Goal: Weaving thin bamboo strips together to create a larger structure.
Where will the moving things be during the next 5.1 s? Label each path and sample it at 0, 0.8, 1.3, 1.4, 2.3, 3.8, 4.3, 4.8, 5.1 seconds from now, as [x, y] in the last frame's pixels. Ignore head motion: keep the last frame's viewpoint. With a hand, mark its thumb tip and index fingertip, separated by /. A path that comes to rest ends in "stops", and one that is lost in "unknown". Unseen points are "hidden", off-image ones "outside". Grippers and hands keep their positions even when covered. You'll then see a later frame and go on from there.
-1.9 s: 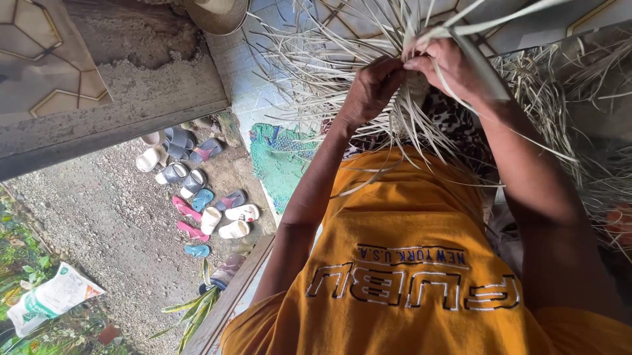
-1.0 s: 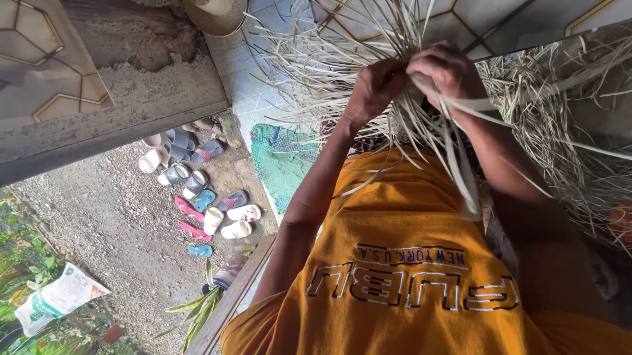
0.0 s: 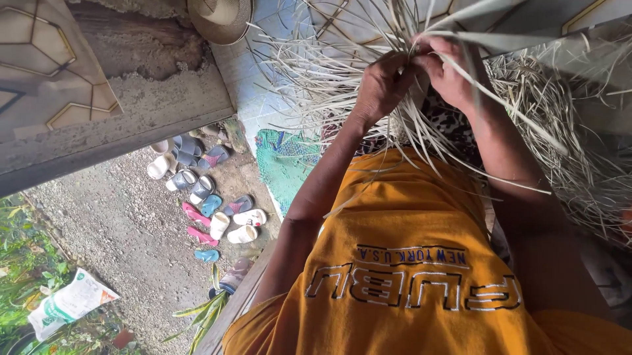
left hand: [413, 73]/[414, 71] [413, 62]/[410, 74] [415, 67]/[416, 71] [417, 66]/[420, 65] [414, 68]/[417, 60] [417, 58]/[392, 49] [404, 54]/[402, 53] [400, 57]/[405, 49] [409, 49]/[404, 58]
right hand: [413, 57]/[416, 42] [423, 68]/[421, 66] [418, 48]/[424, 39] [423, 48]/[424, 39] [418, 60]/[419, 50] [424, 63]/[420, 52] [413, 60]/[420, 53] [399, 74]/[406, 68] [440, 34]/[439, 37]

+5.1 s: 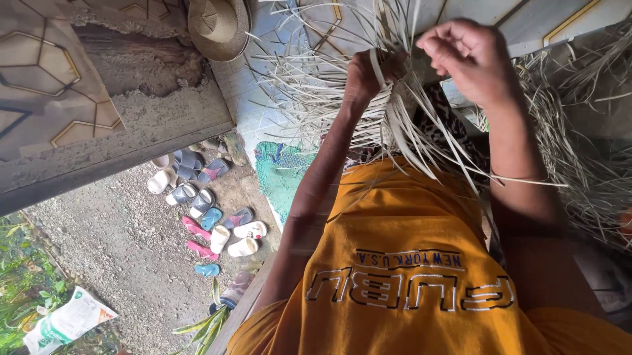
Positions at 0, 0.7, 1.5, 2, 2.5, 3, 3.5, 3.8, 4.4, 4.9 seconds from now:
left hand: [400, 57]/[396, 66] [379, 132]/[387, 134] [385, 87]/[386, 86] [387, 90]/[388, 92] [389, 93]/[393, 85] [380, 90]/[384, 85] [391, 91]/[392, 86] [396, 89]/[399, 82] [395, 83]/[396, 78] [395, 81]/[395, 73]
right hand: [428, 44]/[426, 47] [396, 93]/[411, 108] [418, 77]/[420, 74] [402, 63]/[398, 67] [398, 85]/[391, 75] [395, 80]/[395, 75] [395, 77]/[398, 71] [401, 68]/[401, 62] [406, 79]/[402, 80] [405, 76]/[403, 69]

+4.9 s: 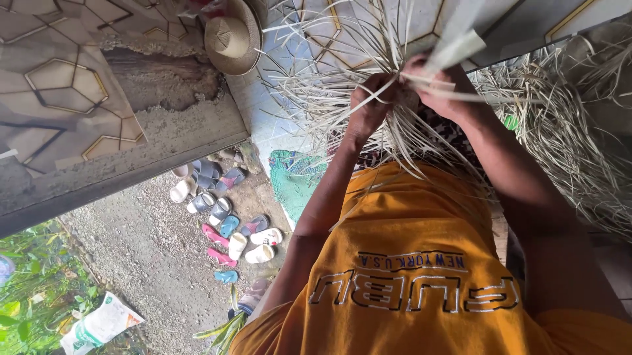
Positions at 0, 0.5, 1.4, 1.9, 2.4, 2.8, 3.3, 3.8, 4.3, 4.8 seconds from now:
partly woven bamboo strip piece: [401, 99] [400, 96] [400, 95] [397, 98] [398, 98] [388, 102] [385, 112] [380, 106] [380, 105] [392, 105]
left hand: [397, 88]/[397, 81] [393, 87]/[397, 84] [396, 74]/[397, 83] [393, 85]/[395, 83] [390, 87]/[395, 77] [380, 96]/[389, 88] [370, 110]/[377, 90] [387, 98]/[382, 89] [288, 66]/[294, 73] [413, 99]/[399, 91]
right hand: [407, 83]/[404, 76] [402, 76]/[405, 67] [410, 70]/[406, 60] [405, 74]/[406, 66] [410, 72]/[403, 70] [397, 66]/[401, 61] [391, 89]/[396, 86] [368, 115]/[383, 96] [463, 139]/[484, 127] [589, 72]/[586, 92]

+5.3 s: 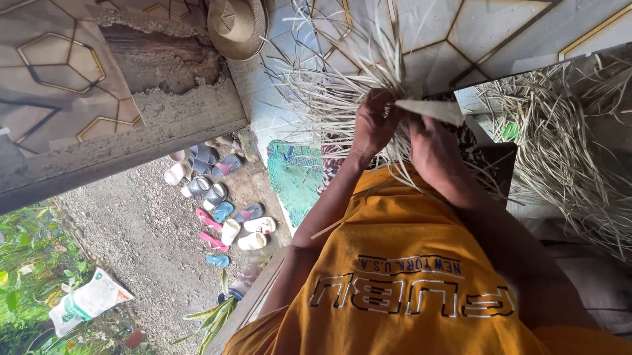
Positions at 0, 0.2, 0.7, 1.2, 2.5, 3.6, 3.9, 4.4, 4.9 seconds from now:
partly woven bamboo strip piece: [393, 106] [394, 108] [398, 109] [401, 102] [398, 95] [405, 94] [399, 98] stops
left hand: [406, 100]/[401, 102] [406, 103]/[392, 102] [414, 104]/[397, 99] [416, 90]/[404, 90] [402, 74]/[384, 65] [396, 118]/[396, 120] [386, 100]/[393, 86] [385, 104]/[391, 88] [388, 96]/[387, 104]
right hand: [412, 133]/[413, 115] [416, 139]/[410, 117] [421, 108]/[419, 98] [423, 79]/[410, 74] [407, 73]/[407, 63] [421, 73]/[413, 68] [414, 81]/[408, 76] [411, 84]/[397, 78] [417, 69]/[395, 46]

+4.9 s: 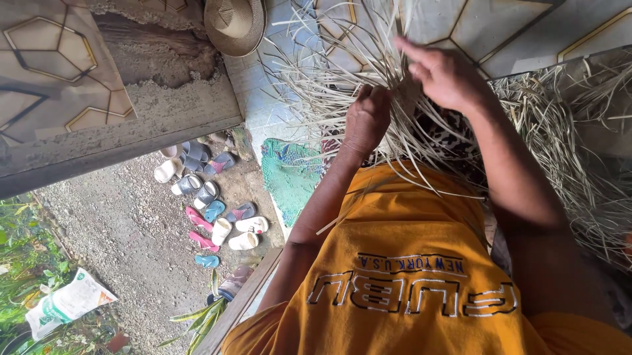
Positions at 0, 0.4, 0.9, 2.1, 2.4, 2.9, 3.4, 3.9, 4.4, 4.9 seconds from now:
left hand: [387, 93]/[386, 101] [390, 102]/[394, 100] [395, 106]/[399, 104] [385, 92]/[388, 91] [380, 88]/[391, 88] [399, 94]/[401, 91] [396, 94]/[402, 85] [404, 96]/[404, 96] [404, 86]/[406, 92] [412, 89]/[408, 90]
right hand: [417, 66]/[396, 42] [433, 103]/[433, 73] [417, 88]/[416, 84] [405, 103]/[404, 96] [407, 102]/[405, 97] [408, 96]/[407, 92] [414, 81]/[410, 81] [409, 84]/[404, 75] [419, 82]/[413, 83] [419, 85]/[418, 79]

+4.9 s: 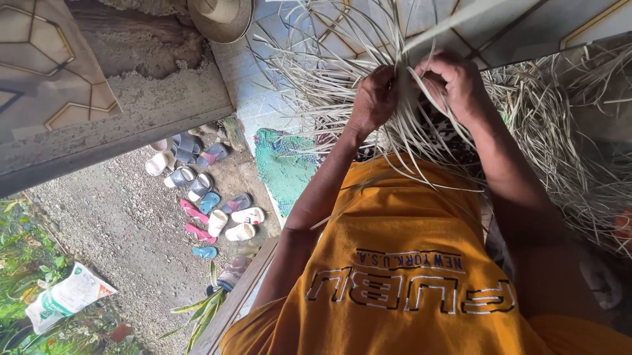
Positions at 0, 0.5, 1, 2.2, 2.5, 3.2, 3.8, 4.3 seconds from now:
left hand: [412, 82]/[408, 83] [403, 74]/[407, 82] [404, 82]/[409, 84] [406, 81]/[408, 71] [407, 81]/[406, 68] [403, 73]/[400, 76] [390, 83]/[384, 84] [386, 92]/[389, 96]
right hand: [419, 77]/[418, 71] [421, 76]/[418, 77] [413, 62]/[419, 57] [419, 87]/[421, 75] [414, 65]/[409, 60] [413, 69]/[410, 63] [364, 124]/[357, 128] [424, 72]/[418, 68]

